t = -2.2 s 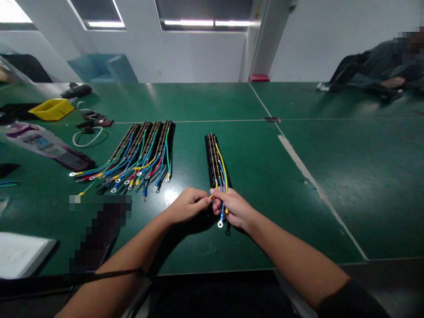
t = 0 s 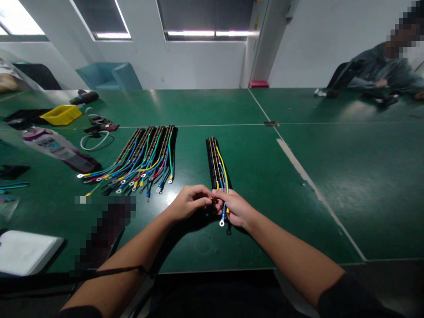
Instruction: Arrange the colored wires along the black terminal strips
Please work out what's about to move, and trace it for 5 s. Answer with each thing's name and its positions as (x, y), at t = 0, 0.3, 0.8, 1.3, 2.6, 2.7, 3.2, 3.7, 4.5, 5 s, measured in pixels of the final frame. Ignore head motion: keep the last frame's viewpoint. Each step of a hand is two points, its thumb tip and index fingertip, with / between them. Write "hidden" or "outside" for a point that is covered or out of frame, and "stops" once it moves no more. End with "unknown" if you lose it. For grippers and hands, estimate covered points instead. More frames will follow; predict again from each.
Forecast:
left hand: (211, 201)/(212, 199) (211, 199)/(211, 198) (212, 197)/(210, 199) (210, 197)/(210, 199) (212, 199)/(214, 197) (212, 200)/(215, 197) (211, 195)/(212, 197) (211, 193)/(210, 199) (212, 194)/(209, 198) (213, 205)/(211, 212)

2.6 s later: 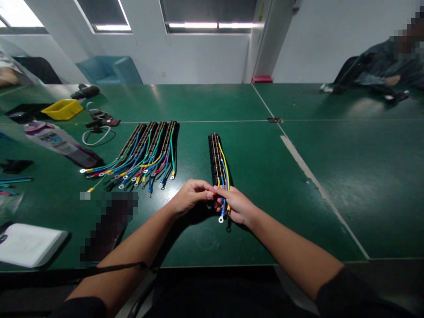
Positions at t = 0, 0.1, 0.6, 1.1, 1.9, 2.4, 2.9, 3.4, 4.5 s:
left hand: (214, 196)/(216, 194) (214, 196)/(217, 193) (213, 191)/(215, 194) (213, 190)/(213, 195) (214, 190)/(211, 194) (215, 202)/(213, 208) (214, 202)/(213, 208) (214, 202)/(210, 206) (215, 199)/(207, 204)

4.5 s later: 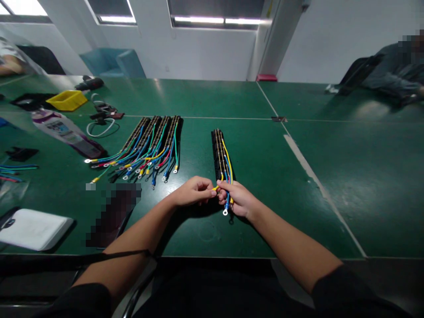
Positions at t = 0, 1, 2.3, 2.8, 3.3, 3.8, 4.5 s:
left hand: (218, 193)/(209, 198) (217, 192)/(213, 188) (220, 182)/(214, 188) (218, 184)/(214, 187) (214, 189)/(210, 192) (215, 199)/(214, 191) (213, 192)/(210, 193)

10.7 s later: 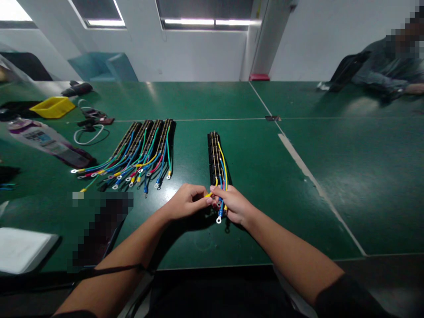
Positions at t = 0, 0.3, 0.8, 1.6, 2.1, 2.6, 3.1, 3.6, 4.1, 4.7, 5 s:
left hand: (213, 200)/(206, 206) (210, 200)/(209, 201) (209, 197)/(210, 197) (214, 192)/(209, 194) (212, 196)/(208, 198) (210, 200)/(205, 205) (210, 201)/(205, 208) (211, 203)/(207, 205) (211, 204)/(206, 205) (212, 203)/(207, 205) (212, 208)/(210, 204)

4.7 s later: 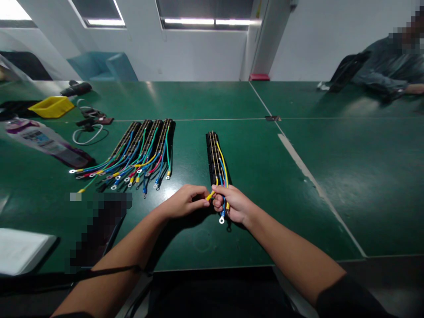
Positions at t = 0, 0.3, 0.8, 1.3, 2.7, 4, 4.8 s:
left hand: (211, 204)/(206, 205) (211, 209)/(209, 204) (209, 197)/(208, 196) (209, 202)/(205, 199) (209, 198)/(203, 201) (212, 203)/(205, 205) (209, 201)/(214, 194)

